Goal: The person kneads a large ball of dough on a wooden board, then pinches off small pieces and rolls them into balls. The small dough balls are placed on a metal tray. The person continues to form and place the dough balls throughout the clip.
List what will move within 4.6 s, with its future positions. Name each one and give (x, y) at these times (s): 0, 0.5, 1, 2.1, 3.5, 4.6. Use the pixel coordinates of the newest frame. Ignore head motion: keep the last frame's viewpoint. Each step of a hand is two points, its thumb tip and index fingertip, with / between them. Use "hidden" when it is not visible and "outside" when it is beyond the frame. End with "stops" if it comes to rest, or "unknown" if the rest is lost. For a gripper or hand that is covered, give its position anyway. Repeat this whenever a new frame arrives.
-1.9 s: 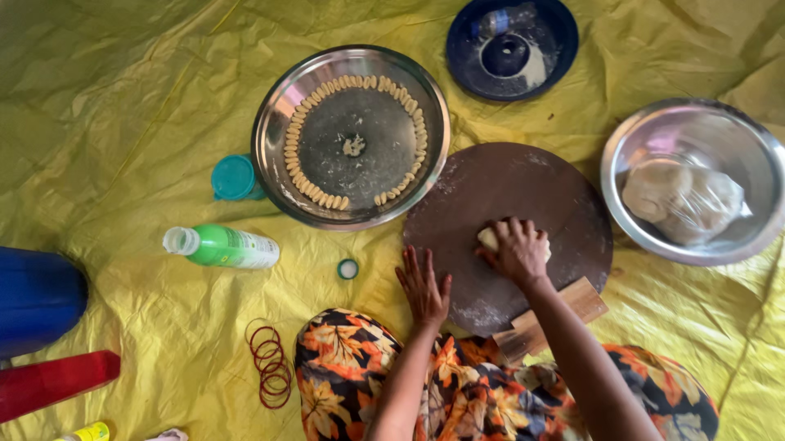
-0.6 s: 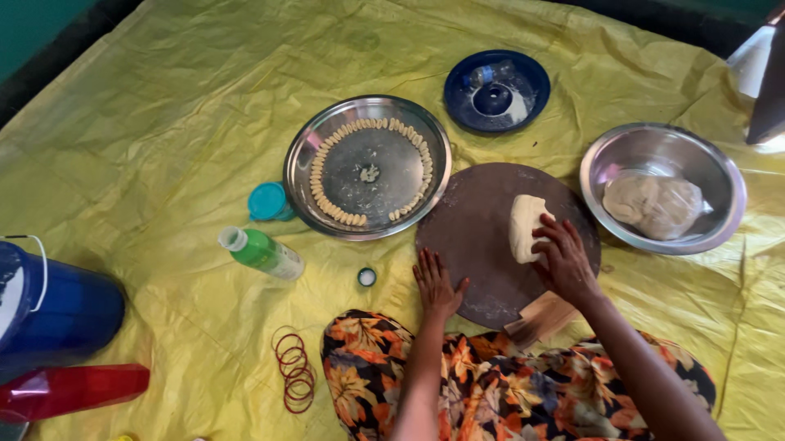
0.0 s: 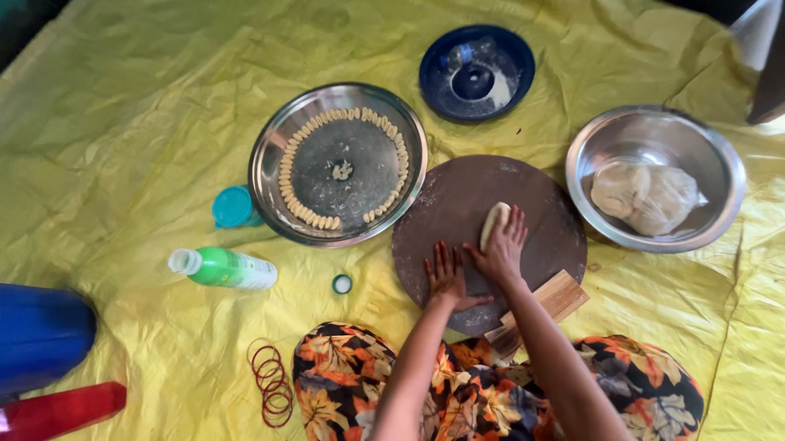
large ball of dough: (497, 227) (487, 201) (492, 232) (507, 238) (501, 227) (505, 244)
left hand: (495, 302)/(455, 244) (493, 304)/(460, 246) (489, 303)/(460, 249) (492, 307)/(464, 245) (491, 312)/(466, 250) (494, 317)/(470, 252)
right hand: (464, 242)/(500, 205) (461, 177)/(484, 181) (460, 226)/(474, 227) (489, 305)/(504, 302) (461, 228)/(485, 223) (498, 301)/(506, 284)

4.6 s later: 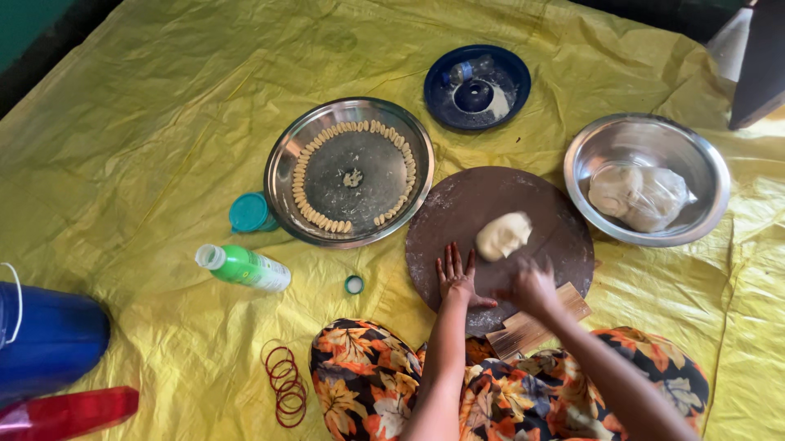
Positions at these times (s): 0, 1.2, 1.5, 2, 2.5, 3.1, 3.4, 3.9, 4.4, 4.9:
large ball of dough: (503, 235) (489, 215) (467, 235) (462, 294) (454, 269) (456, 261) (444, 253) (474, 248) (477, 250) (477, 242)
left hand: (495, 307)/(470, 247) (496, 312)/(470, 251) (484, 301)/(483, 274) (420, 289)/(431, 280) (485, 286)/(475, 255) (474, 245)/(456, 251) (471, 247)/(449, 244) (505, 279)/(488, 248) (436, 255)/(428, 247) (441, 260)/(432, 246)
right hand: (498, 288)/(505, 273) (477, 212)/(479, 204) (455, 245)/(446, 228) (479, 319)/(466, 313) (507, 250)/(506, 236) (489, 241)/(498, 229) (487, 242)/(497, 228) (495, 245)/(506, 227) (506, 241)/(507, 230) (447, 245)/(450, 233)

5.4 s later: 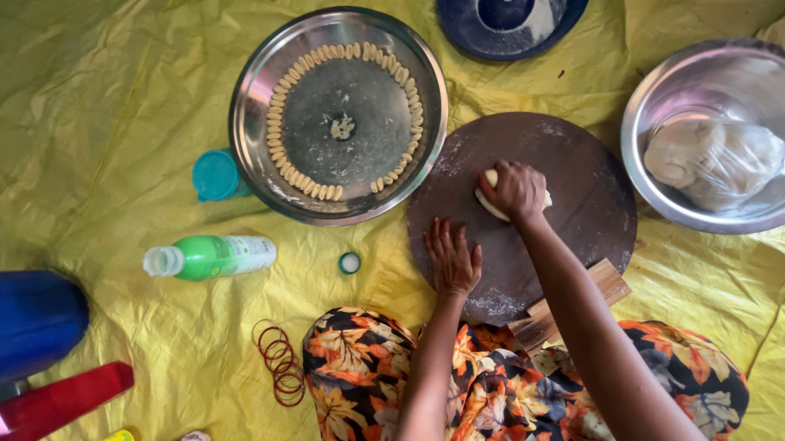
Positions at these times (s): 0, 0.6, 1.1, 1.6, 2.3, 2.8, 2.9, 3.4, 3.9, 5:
large ball of dough: (509, 196) (538, 251) (535, 230) (529, 185) (547, 245) (547, 231) (543, 223) (530, 185) (544, 224) (535, 186)
left hand: (476, 245)/(461, 225) (475, 246)/(464, 224) (470, 250)/(461, 230) (477, 247)/(469, 223) (486, 249)/(476, 225) (487, 255)/(477, 231) (485, 254)/(476, 232) (483, 256)/(478, 232) (488, 249)/(485, 219) (483, 252)/(477, 228)
right hand: (477, 177)/(495, 175) (539, 288)/(543, 275) (485, 240)/(520, 212) (510, 149)/(522, 159) (524, 287)/(533, 278) (497, 238)/(532, 215) (491, 226)/(518, 197) (510, 145)/(523, 153) (516, 266)/(527, 241) (522, 150)/(532, 158)

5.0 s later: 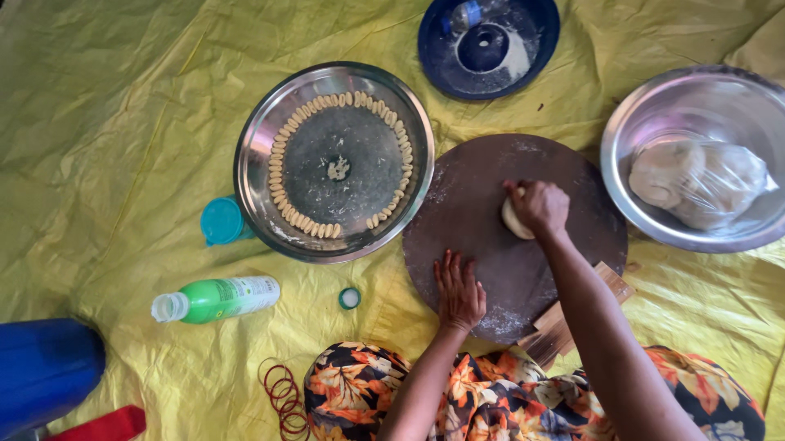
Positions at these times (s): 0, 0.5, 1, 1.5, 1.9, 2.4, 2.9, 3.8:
large ball of dough: (524, 214) (526, 237) (549, 262) (543, 234) (537, 212) (539, 245) (532, 277) hidden
left hand: (478, 281)/(470, 258) (483, 278)/(473, 253) (484, 277)/(474, 253) (479, 280)/(472, 257) (482, 280)/(474, 259) (487, 274)/(477, 250) (502, 289)/(486, 265) (544, 259)/(522, 239)
right hand: (506, 182)/(517, 188) (497, 255)/(518, 235) (579, 271)/(569, 277) (510, 228)/(523, 210) (530, 176)/(542, 188) (500, 287)/(528, 240) (534, 319)/(529, 302) (523, 243)/(533, 217)

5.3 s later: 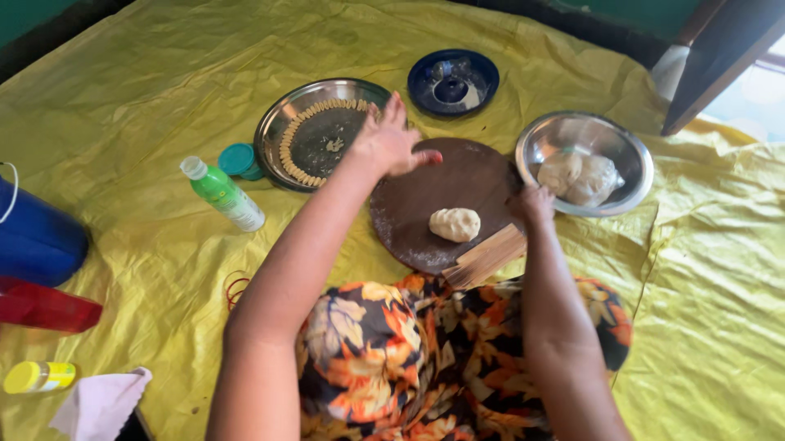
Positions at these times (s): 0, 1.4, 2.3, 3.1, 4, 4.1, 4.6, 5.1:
left hand: (442, 156)/(414, 134) (352, 256)/(357, 243) (370, 273)/(362, 276) (356, 290)/(362, 293) (358, 305)/(346, 308) (365, 303)/(351, 306) (377, 205)/(359, 198) (457, 144)/(450, 133)
right hand: (504, 199)/(516, 190) (505, 214)/(501, 210) (503, 211)/(498, 203) (500, 208)/(494, 202) (498, 212)/(492, 205) (497, 213)/(491, 206) (475, 211)/(475, 203) (458, 215)/(457, 201)

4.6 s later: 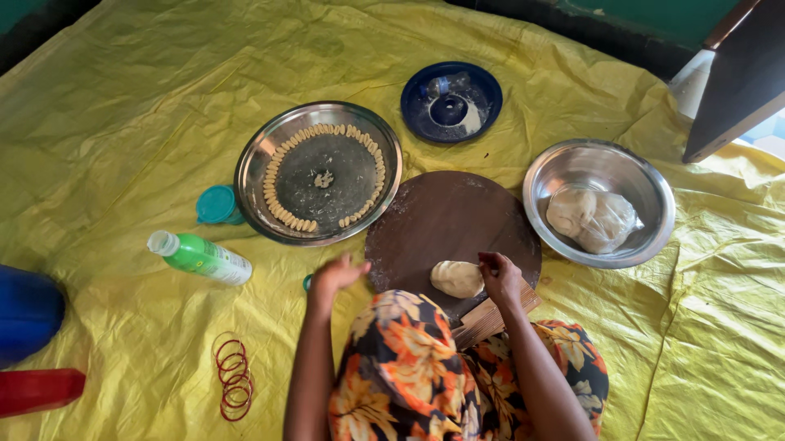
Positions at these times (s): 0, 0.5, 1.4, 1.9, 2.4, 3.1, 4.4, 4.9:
large ball of dough: (456, 278) (451, 275) (458, 265) (446, 247) (467, 263) (445, 274) (445, 261) (449, 272)
left hand: (374, 265)/(353, 252) (468, 227)/(458, 205) (436, 216)/(437, 210) (429, 208)/(440, 193) (488, 251)/(484, 250) (471, 234)/(467, 262) (461, 242)/(453, 247) (462, 249)/(463, 258)
right hand: (483, 264)/(482, 254) (464, 273)/(463, 256) (450, 249)/(460, 246) (470, 218)/(448, 216) (508, 237)/(484, 218) (469, 260)/(465, 252) (463, 240)/(463, 220) (471, 251)/(470, 246)

